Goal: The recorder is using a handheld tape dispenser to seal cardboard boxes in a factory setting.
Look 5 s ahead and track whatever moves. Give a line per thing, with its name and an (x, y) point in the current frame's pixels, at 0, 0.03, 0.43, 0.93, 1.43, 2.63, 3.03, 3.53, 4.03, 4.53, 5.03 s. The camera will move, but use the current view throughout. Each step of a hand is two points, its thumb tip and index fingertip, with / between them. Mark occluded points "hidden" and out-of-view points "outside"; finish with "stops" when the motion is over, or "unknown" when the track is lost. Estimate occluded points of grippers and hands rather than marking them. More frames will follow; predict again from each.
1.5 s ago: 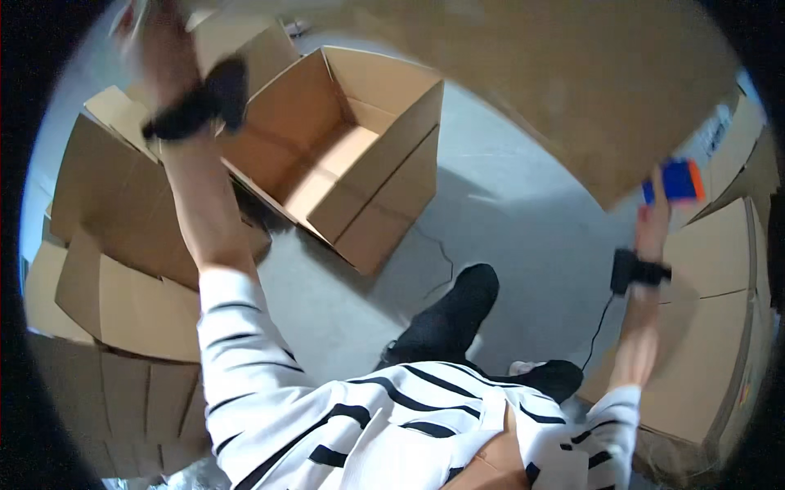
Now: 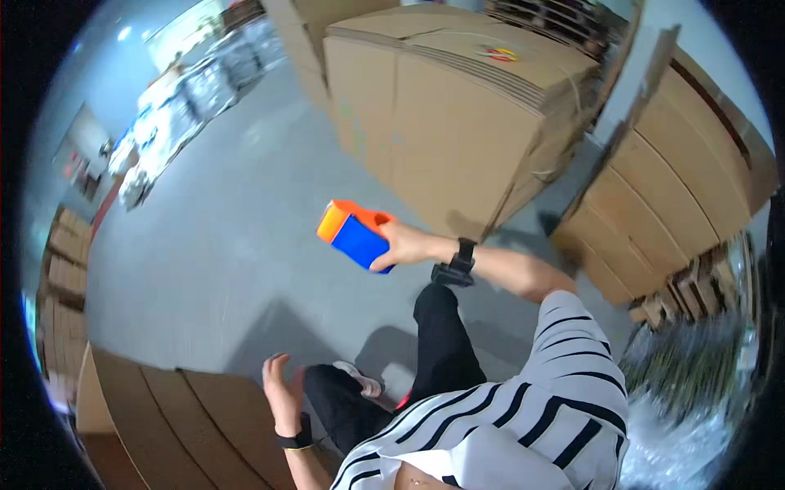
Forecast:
blue and orange tape dispenser: (356, 234) (364, 223) (497, 71) (528, 71) (537, 77) stops
large brown cardboard box: (423, 141) (423, 141) (423, 141) (423, 141) (423, 141) (399, 151) (390, 159) (343, 207) (299, 248) (312, 264) (320, 285)
left hand: (292, 372)/(282, 361) (294, 368)/(284, 354) (304, 356)/(296, 342) (304, 360)/(296, 350) (314, 361)/(306, 351) (298, 290)/(288, 258) (308, 167)/(311, 127) (277, 246)/(264, 247) (326, 348)/(301, 322) (183, 305)/(170, 316) (207, 310)/(195, 291)
right hand: (372, 267)/(368, 247) (378, 257)/(376, 238) (502, 96)/(507, 82) (521, 81)/(524, 66) (471, 117)/(479, 109) (482, 149)/(490, 145) (503, 185)/(504, 174) (421, 140)/(429, 127) (416, 222)/(421, 202) (422, 256)/(420, 224) (349, 236)/(353, 213)

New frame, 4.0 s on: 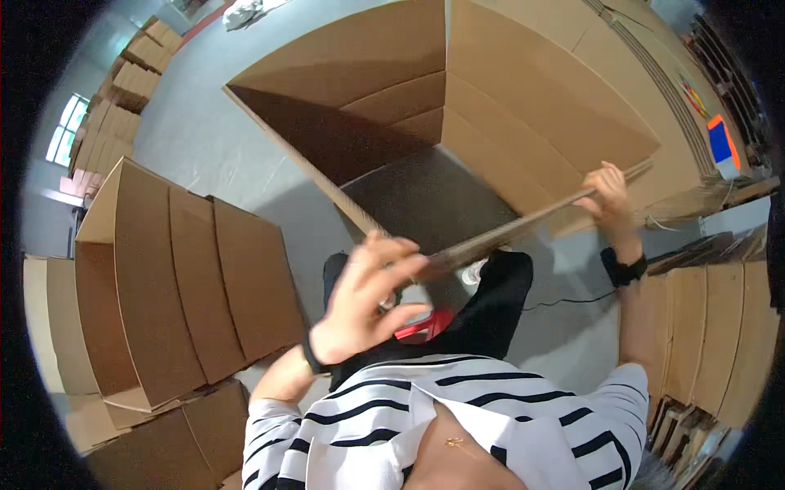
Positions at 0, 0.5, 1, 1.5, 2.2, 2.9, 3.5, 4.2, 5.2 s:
large brown cardboard box: (429, 147) (427, 167) (419, 188) (408, 175) (428, 196) (443, 189) (400, 210) (454, 178) (417, 159)
left hand: (407, 286)/(397, 245) (250, 147)/(231, 151) (278, 162)/(272, 135) (261, 102)/(233, 80) (353, 190)/(333, 170) (406, 233)/(400, 218) (226, 126)/(216, 102) (388, 103)/(368, 85) (299, 123)/(286, 130)
right hand: (569, 201)/(585, 184) (554, 241)/(574, 208) (482, 159)/(497, 138) (430, 247)/(428, 212) (434, 255)/(433, 225) (562, 168)/(574, 146) (493, 245)/(512, 206) (537, 219)/(534, 207) (498, 116)/(500, 121)

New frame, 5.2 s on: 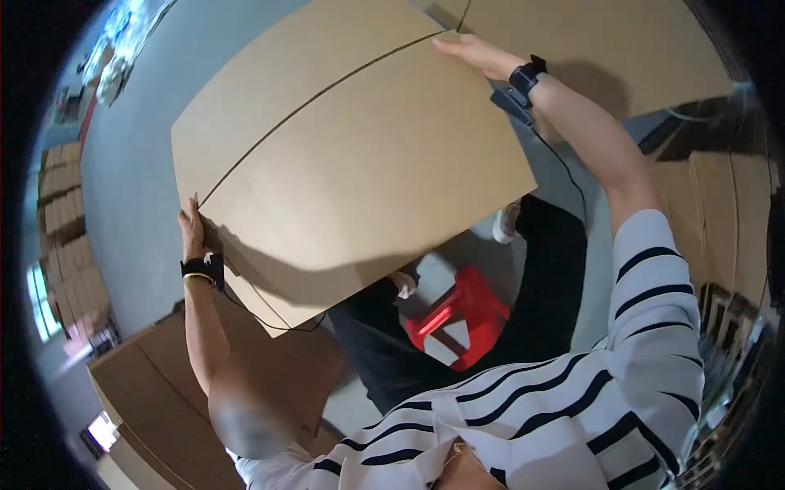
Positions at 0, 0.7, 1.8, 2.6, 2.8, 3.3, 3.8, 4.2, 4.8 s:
large brown cardboard box: (350, 147) (353, 139) (351, 150) (343, 160) (338, 159) (337, 158) (344, 160) (384, 136) (383, 135)
left hand: (191, 198)/(187, 207) (243, 200)/(233, 202) (246, 198)/(238, 194) (252, 195)/(252, 192) (254, 192)/(252, 196) (260, 201)/(241, 194) (266, 189)/(268, 209) (262, 193)/(241, 190) (257, 194)/(244, 200)
right hand: (436, 46)/(440, 49) (459, 47)/(486, 43) (406, 114)/(390, 72) (470, 37)/(489, 36) (470, 35)/(488, 31) (474, 31)/(488, 31) (466, 39)/(488, 50) (500, 16)/outside unknown

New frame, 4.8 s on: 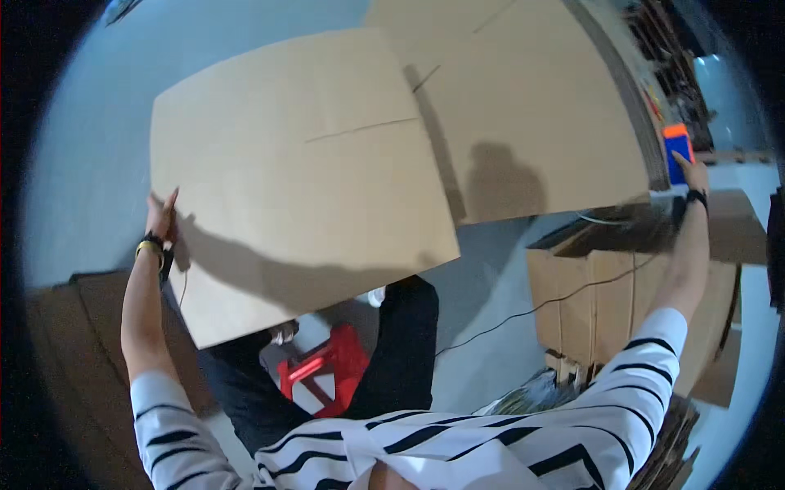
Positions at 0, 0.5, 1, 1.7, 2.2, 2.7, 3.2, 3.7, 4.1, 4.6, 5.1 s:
blue and orange tape dispenser: (678, 153) (703, 159) (243, 150) (260, 178) (267, 190) (269, 189) (290, 180) (476, 136) (474, 144) (471, 142) (468, 136)
large brown cardboard box: (300, 178) (283, 186) (256, 192) (236, 190) (236, 190) (250, 198) (293, 183) (358, 181) (366, 190) (358, 182) (358, 182)
left hand: (174, 189)/(160, 190) (185, 181)/(166, 186) (180, 192)/(171, 189) (231, 174)/(247, 178) (227, 207)/(231, 210) (274, 229)/(242, 202) (277, 244)/(237, 182) (252, 248)/(219, 177) (254, 239)/(233, 174) (366, 217)/(326, 154) (277, 203)/(229, 166)
right hand: (674, 155)/(691, 166) (678, 161)/(690, 168) (286, 165)/(278, 152) (298, 187)/(303, 183) (289, 194)/(298, 186) (297, 193)/(307, 189) (319, 179)/(325, 179) (515, 144)/(510, 138) (498, 155)/(496, 153) (487, 150)/(486, 149) (482, 144)/(484, 145)

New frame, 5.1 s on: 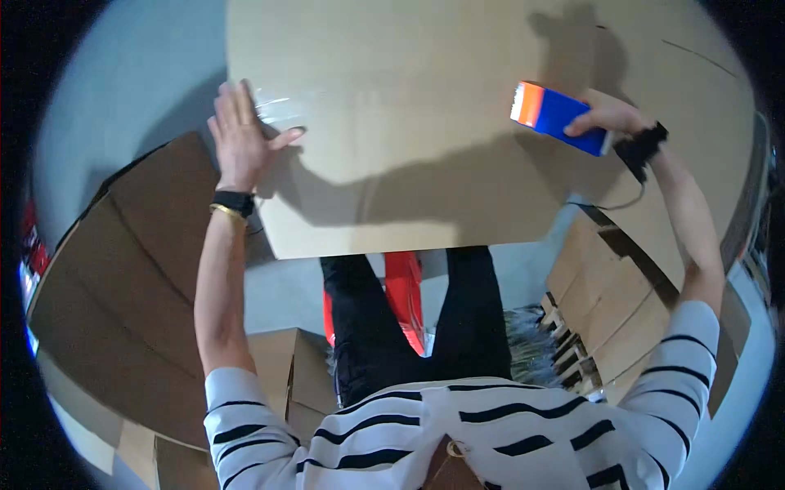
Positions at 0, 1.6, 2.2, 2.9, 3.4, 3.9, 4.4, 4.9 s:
blue and orange tape dispenser: (559, 118) (620, 150) (526, 279) (362, 259) (324, 211) (336, 206) (333, 203) (356, 214)
large brown cardboard box: (405, 116) (413, 88) (403, 108) (403, 108) (403, 108) (392, 112) (383, 108) (403, 100)
left hand: (303, 127)/(245, 82) (570, 183)/(559, 146) (509, 281)/(505, 223) (278, 228)/(288, 228) (262, 164)/(265, 164) (295, 240)/(270, 225) (300, 222)/(278, 231) (317, 229)/(295, 234)
right hand: (571, 131)/(573, 126) (619, 161)/(615, 156) (545, 317)/(544, 288) (387, 295)/(391, 265) (340, 237)/(351, 218) (353, 229)/(363, 212) (349, 228)/(358, 210) (370, 237)/(378, 219)

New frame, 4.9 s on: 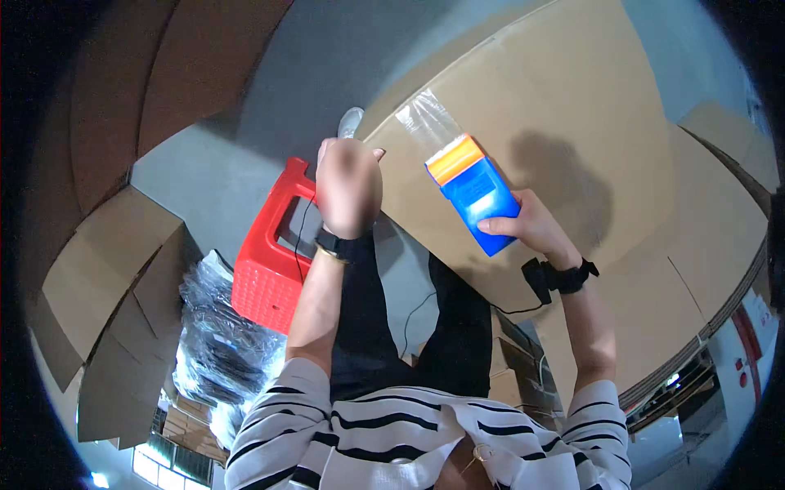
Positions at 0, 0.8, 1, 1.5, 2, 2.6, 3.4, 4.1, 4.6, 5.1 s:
blue and orange tape dispenser: (473, 194) (546, 290) (547, 295) (539, 288) (558, 326) (557, 294) (582, 298) (587, 237) (614, 137) (618, 134)
large brown cardboard box: (527, 147) (510, 170) (510, 170) (510, 170) (510, 170) (510, 170) (484, 141) (534, 137) stops
left hand: (379, 159)/(351, 141) (402, 155)/(398, 80) (396, 148)/(389, 76) (491, 284)/(520, 235) (492, 279)/(521, 232) (510, 304)/(547, 292) (386, 131)/(388, 62) (582, 201)/(591, 196) outside outside
right hand: (479, 226)/(478, 215) (552, 322)/(547, 294) (552, 323)/(549, 300) (538, 309)/(539, 292) (555, 346)/(555, 329) (545, 305)/(552, 300) (569, 324)/(576, 312) (585, 278)/(590, 256) (621, 168)/(618, 159) (627, 161)/(622, 152)

